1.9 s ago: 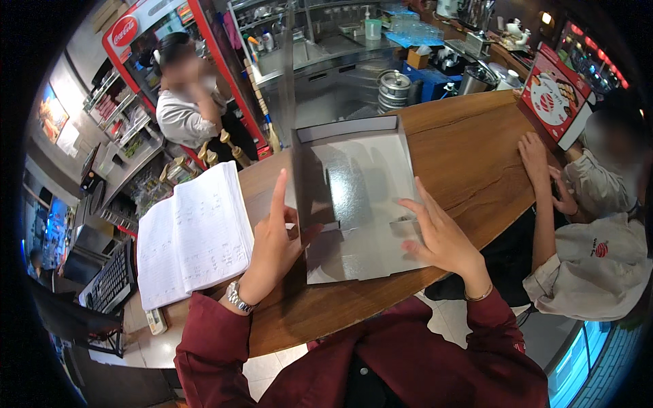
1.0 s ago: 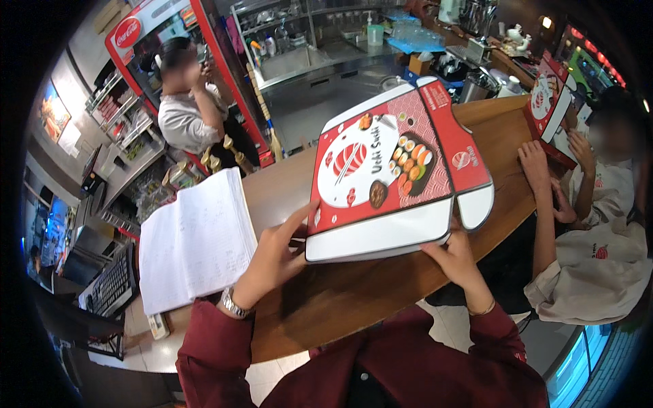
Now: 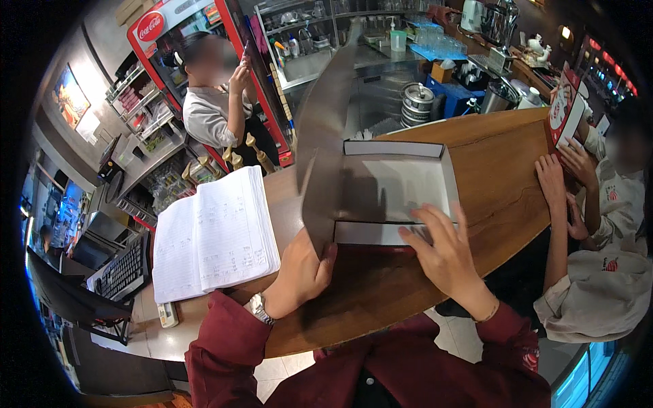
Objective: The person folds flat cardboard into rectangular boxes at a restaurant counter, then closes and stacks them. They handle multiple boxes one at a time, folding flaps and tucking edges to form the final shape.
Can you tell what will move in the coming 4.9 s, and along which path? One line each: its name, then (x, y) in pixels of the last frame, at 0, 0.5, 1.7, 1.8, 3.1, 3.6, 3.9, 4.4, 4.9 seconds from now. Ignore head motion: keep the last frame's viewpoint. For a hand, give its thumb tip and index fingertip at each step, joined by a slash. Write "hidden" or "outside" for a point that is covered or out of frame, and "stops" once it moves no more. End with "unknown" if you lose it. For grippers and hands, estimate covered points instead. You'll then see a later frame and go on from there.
red and white cardboard sushi box: (383, 189) (399, 199) (371, 247) (374, 249) (350, 154) (357, 162) (363, 171) (388, 224) (433, 254)
left hand: (332, 247)/(330, 238) (339, 252)/(339, 218) (261, 233)/(260, 198) (262, 238)/(264, 196) (296, 123)/(297, 116) (304, 131)/(303, 124) (314, 161)/(308, 148) (279, 169)/(292, 146) (349, 281)/(368, 242)
right hand: (420, 243)/(407, 232) (390, 255)/(394, 246) (483, 210)/(479, 188) (467, 209)/(467, 181) (399, 126)/(401, 104) (399, 113)/(403, 118) (403, 142)/(408, 137) (410, 174)/(400, 156) (445, 205)/(413, 169)

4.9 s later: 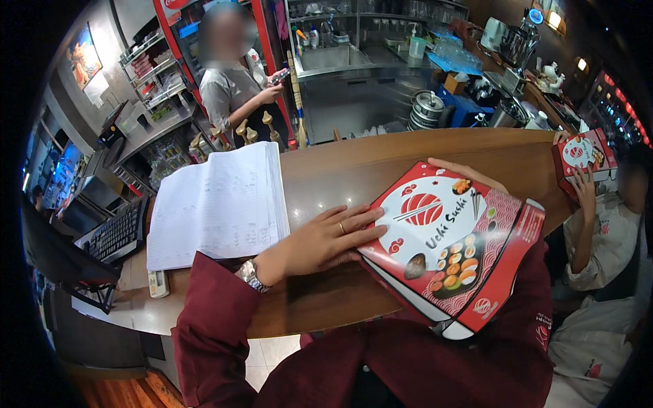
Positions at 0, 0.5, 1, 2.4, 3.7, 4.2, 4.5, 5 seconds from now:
red and white cardboard sushi box: (444, 245) (435, 242) (418, 246) (401, 228) (394, 189) (401, 194) (391, 199) (392, 197)
left hand: (358, 265)/(383, 227) (355, 275)/(405, 235) (360, 296)/(410, 245) (447, 200)/(444, 176) (382, 260)/(408, 216) (385, 264)/(418, 220) (390, 266)/(420, 224) (392, 266)/(424, 225)
right hand: (461, 199)/(432, 164) (467, 218)/(435, 161) (451, 199)/(440, 170) (442, 214)/(456, 183) (397, 270)/(412, 232) (435, 269)/(455, 242) (438, 269)/(445, 264) (433, 266)/(452, 266)

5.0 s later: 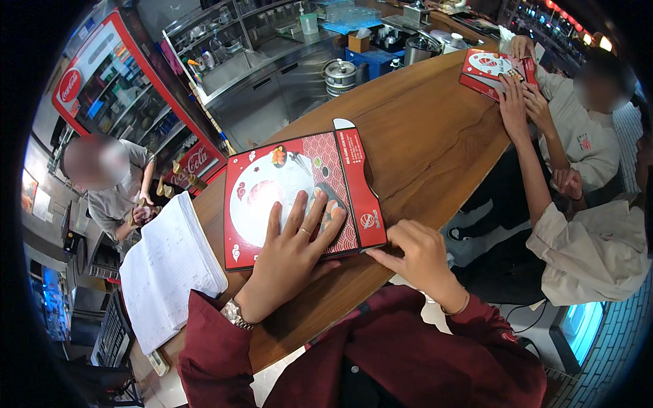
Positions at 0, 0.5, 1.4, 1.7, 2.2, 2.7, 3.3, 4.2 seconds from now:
red and white cardboard sushi box: (298, 199) (293, 197) (296, 191) (300, 189) (270, 165) (247, 162) (290, 168) (272, 181)
left hand: (332, 265)/(341, 213) (328, 256)/(338, 208) (325, 259)/(329, 205) (320, 249)/(328, 220) (160, 222)/(133, 197) (162, 215)/(137, 201) unknown
right hand: (375, 248)/(393, 241) (367, 247)/(379, 240) (371, 231)/(379, 223) (373, 236)/(374, 219) (359, 136)/(363, 80) (292, 127)/(297, 61) (321, 124)/(304, 64) (310, 149)/(302, 117)

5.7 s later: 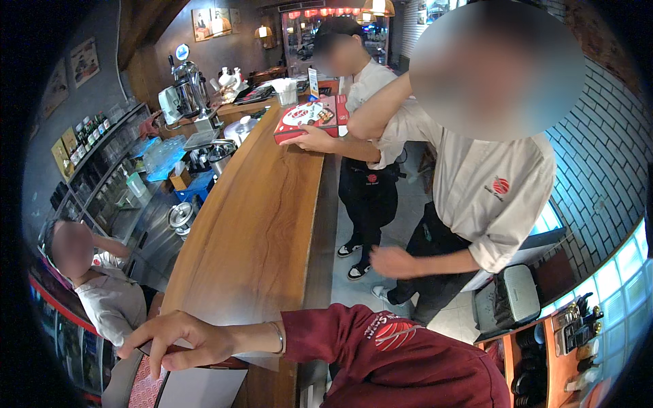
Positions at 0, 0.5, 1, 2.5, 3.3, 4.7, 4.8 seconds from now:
red and white cardboard sushi box: (179, 386) (181, 398) (152, 395) (162, 407) (159, 394) (164, 399) (162, 400)
right hand: (169, 373)/(168, 380) (164, 370)/(131, 356) (188, 311)/(162, 293) (190, 326)/(168, 308) (194, 321)/(171, 303) (183, 336)/(187, 330) (185, 341)/(187, 333)

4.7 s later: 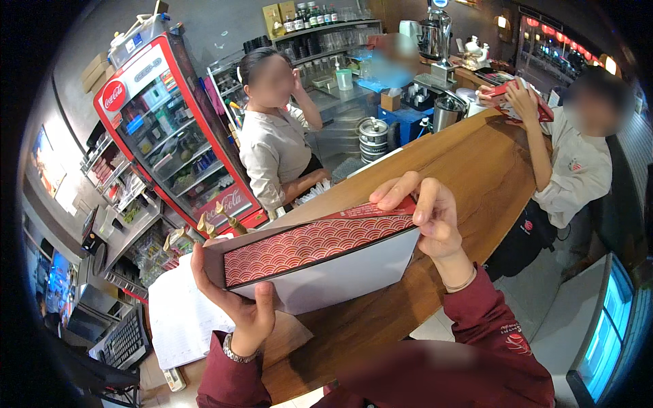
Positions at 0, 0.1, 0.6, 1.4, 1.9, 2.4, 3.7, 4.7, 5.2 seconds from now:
red and white cardboard sushi box: (321, 260) (322, 260) (345, 267) (366, 234) (374, 237) (377, 222) (374, 210) (349, 259) (375, 235)
left hand: (264, 279)/(185, 249) (263, 285)/(187, 247) (264, 314)/(191, 276) (287, 295)/(193, 264) (289, 295)/(200, 270) (327, 287)/(249, 248) (324, 278)/(302, 276) (310, 287)/(286, 276) (293, 289)/(269, 277)
right hand: (417, 224)/(422, 223) (423, 231)/(422, 225) (376, 229)/(380, 200) (223, 295)/(230, 267) (240, 321)/(245, 304) (318, 309)/(266, 263) (329, 293)/(306, 248) (370, 239)/(391, 186) (286, 318)/(296, 262)

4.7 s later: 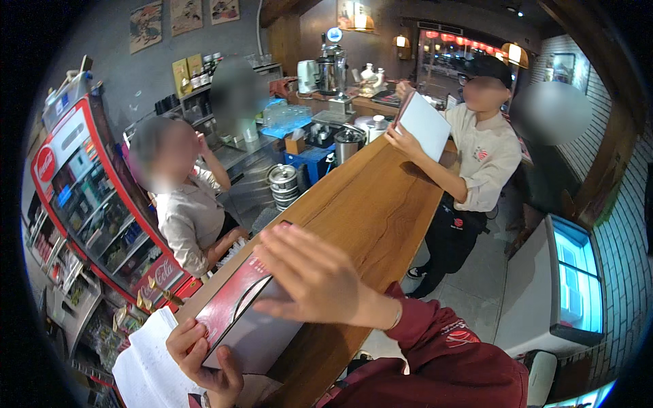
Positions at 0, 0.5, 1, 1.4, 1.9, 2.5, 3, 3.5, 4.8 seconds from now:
red and white cardboard sushi box: (245, 316) (268, 289) (253, 324) (251, 332) (256, 313) (257, 316) (256, 316) (256, 316) (251, 323)
right hand: (256, 297)/(263, 246) (214, 375)/(203, 327) (198, 321)/(216, 287) (215, 328)/(225, 287) (253, 269)/(245, 251) (255, 268)/(249, 252) (257, 267)/(247, 251) (258, 267)/(248, 251) (254, 276)/(245, 260)

